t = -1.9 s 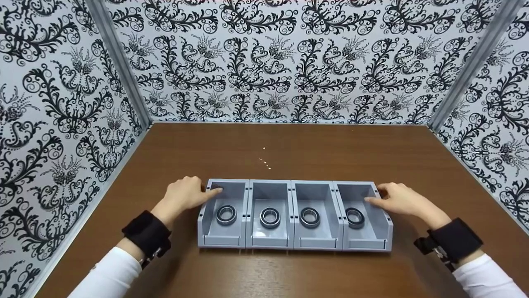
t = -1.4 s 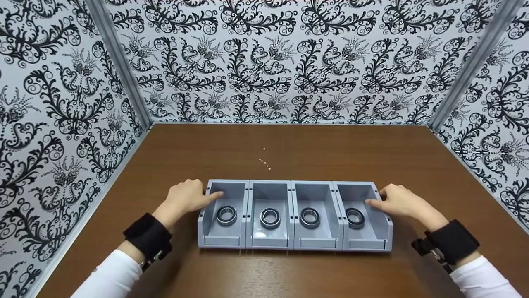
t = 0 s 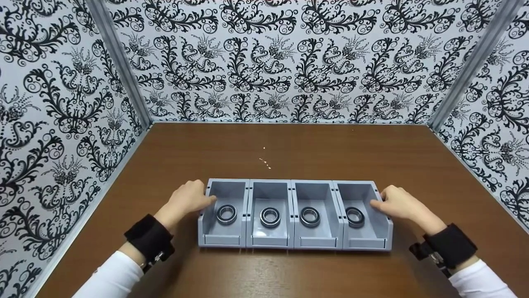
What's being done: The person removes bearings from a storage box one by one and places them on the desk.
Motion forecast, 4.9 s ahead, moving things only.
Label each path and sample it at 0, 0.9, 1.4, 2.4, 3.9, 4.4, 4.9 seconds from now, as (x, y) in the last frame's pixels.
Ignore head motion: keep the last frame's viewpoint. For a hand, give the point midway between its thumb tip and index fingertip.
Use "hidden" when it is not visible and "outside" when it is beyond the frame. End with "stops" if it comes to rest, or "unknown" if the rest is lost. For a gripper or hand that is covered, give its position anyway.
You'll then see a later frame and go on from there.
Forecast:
gray four-compartment storage box: (293, 214) (294, 211) (294, 208) (294, 200) (294, 188) (294, 186) (294, 181)
left hand: (209, 202) (210, 198) (212, 195) (214, 191) (218, 180) (219, 177) (220, 173)
right hand: (380, 208) (379, 205) (379, 202) (377, 194) (373, 184) (373, 182) (371, 178)

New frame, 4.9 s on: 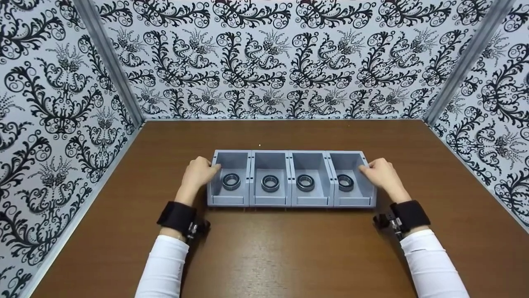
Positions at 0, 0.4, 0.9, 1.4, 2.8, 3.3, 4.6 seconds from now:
gray four-compartment storage box: (291, 179) (290, 177) (290, 172) stops
left hand: (216, 172) (216, 169) (217, 165) stops
right hand: (368, 174) (365, 172) (363, 168) (361, 166) (359, 163) (359, 162) (354, 161)

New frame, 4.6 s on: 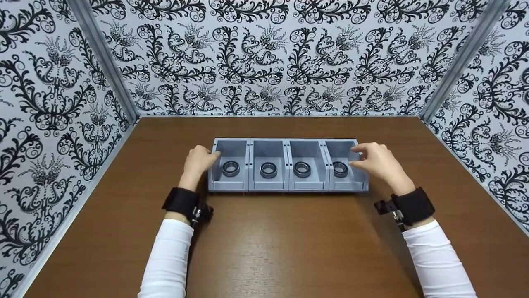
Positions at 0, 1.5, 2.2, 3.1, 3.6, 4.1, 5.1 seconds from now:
right hand: (352, 158) (337, 169) (336, 170) (336, 170) (337, 170) (339, 169) (337, 164)

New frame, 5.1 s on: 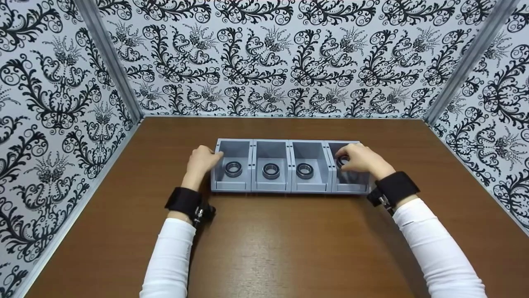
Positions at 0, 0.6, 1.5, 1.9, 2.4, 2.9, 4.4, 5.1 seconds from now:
black and silver ball bearing: (343, 162) (345, 157) (346, 152) (347, 152) (349, 153) (351, 155) (356, 168) (360, 177)
right hand: (340, 166) (342, 163) (342, 158) (343, 158) (345, 158) (347, 161) (351, 172) (355, 182)

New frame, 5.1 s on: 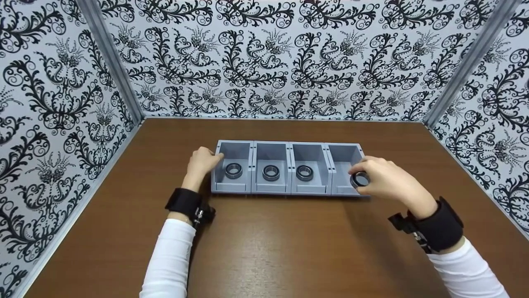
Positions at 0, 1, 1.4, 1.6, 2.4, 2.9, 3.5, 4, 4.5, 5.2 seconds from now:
black and silver ball bearing: (360, 180) (365, 198) (366, 206) (365, 211) (365, 228) (363, 236) (361, 238) stops
right hand: (354, 184) (360, 202) (361, 209) (362, 216) (361, 235) (360, 242) (359, 246) stops

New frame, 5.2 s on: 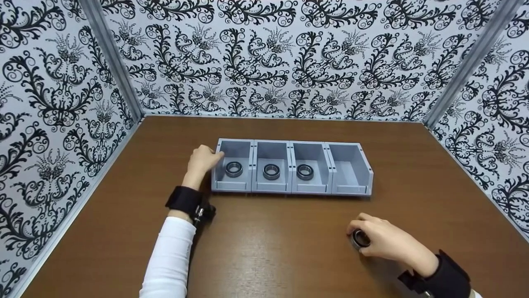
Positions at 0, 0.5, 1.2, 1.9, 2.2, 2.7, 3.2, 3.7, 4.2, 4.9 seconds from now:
right hand: (356, 246) (356, 245) (356, 231) (345, 207) (341, 198) (331, 182) (321, 171) (313, 166) (308, 165) (304, 168)

